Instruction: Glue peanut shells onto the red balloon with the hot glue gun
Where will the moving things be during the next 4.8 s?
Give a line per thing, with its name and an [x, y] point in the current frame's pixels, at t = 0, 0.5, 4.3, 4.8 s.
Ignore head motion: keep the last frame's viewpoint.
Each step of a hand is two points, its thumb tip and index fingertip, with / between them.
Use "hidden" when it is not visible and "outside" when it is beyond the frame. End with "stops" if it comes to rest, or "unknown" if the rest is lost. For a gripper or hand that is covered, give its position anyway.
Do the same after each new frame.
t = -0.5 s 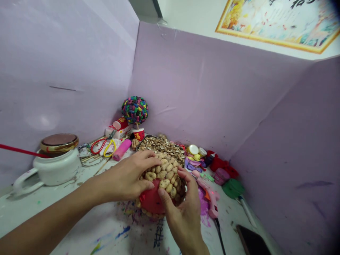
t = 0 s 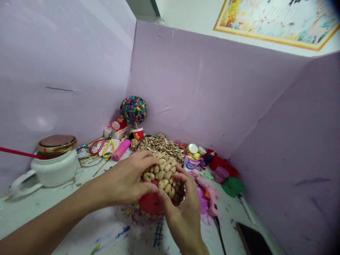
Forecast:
red balloon covered in peanut shells: [160, 185] [160, 185] [127, 163] [127, 163]
left hand: [155, 186]/[162, 167] [158, 180]/[160, 163] unknown
right hand: [163, 189]/[173, 177] [162, 191]/[172, 174] [184, 164]/[176, 166] [149, 146]/[149, 144]

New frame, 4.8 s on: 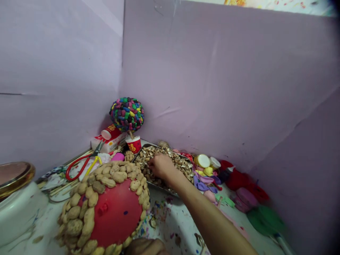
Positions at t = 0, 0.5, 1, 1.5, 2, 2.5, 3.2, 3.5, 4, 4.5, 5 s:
pink hot glue gun: [240, 232] [240, 232] [240, 232] [240, 232] [236, 235] [243, 250] outside outside outside stops
peanut shell half: hidden [170, 158] [188, 237] outside outside [208, 235] [170, 253] [167, 252] outside stops
right hand: [146, 164]/[146, 159] [165, 159]/[166, 156] [192, 230]/[191, 233] outside [235, 252]/outside unknown

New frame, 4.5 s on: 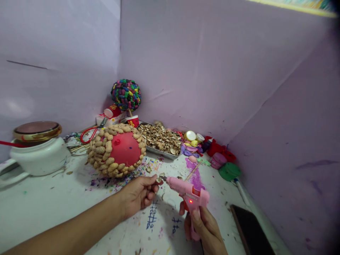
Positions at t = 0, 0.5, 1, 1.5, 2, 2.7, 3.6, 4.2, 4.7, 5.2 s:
right hand: [192, 207]/[183, 208] [193, 208]/[183, 209] [194, 205]/[185, 208] [196, 205]/[186, 206] [196, 205]/[187, 212] [195, 207]/[187, 216] [194, 208]/[187, 220] [193, 212]/[185, 223] stops

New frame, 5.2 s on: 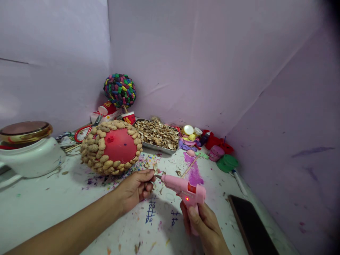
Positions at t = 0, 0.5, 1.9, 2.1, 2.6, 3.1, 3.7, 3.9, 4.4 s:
red balloon covered in peanut shells: [112, 147] [112, 147] [112, 147] [112, 147] [111, 150] [115, 151] [117, 156] stops
pink hot glue gun: [188, 194] [189, 192] [196, 175] [185, 179] stops
peanut shell half: [156, 172] [156, 172] [162, 174] [146, 161] [67, 121] [84, 127] hidden hidden hidden
left hand: [155, 173]/[154, 174] [154, 172]/[154, 173] [159, 176]/[157, 185] [142, 164]/[142, 176] [69, 116]/[73, 122] [83, 126]/[86, 127] [86, 148]/[92, 144] [97, 156]/[102, 157] [101, 156]/[106, 159]
right hand: [189, 205]/[182, 217] [190, 203]/[183, 216] [200, 172]/[209, 189] [190, 169]/[193, 176] [142, 135]/[137, 143] [138, 145]/[145, 140] [141, 154]/[150, 151] [141, 156]/[150, 152] [139, 157]/[150, 152]

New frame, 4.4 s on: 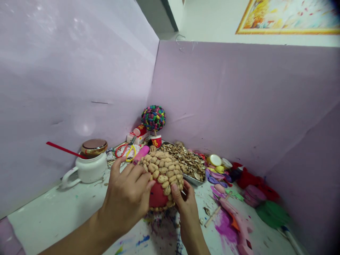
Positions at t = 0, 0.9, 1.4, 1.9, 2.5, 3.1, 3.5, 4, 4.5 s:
left hand: [151, 178]/[153, 181] [151, 176]/[160, 175] [152, 176]/[161, 176] [153, 177]/[158, 179] [152, 176]/[152, 179] [154, 170]/[153, 158] [158, 179]/[156, 158] stops

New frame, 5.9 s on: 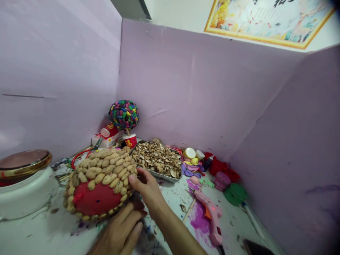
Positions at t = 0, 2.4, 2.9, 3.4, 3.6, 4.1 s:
peanut shell half: hidden hidden hidden [150, 149] [152, 159] [163, 201]
right hand: [129, 176]/[131, 170] [159, 162]/[154, 163] [140, 157]/[139, 154] [149, 150]/[147, 148] [153, 160]/[151, 156] [165, 206]/[163, 198]

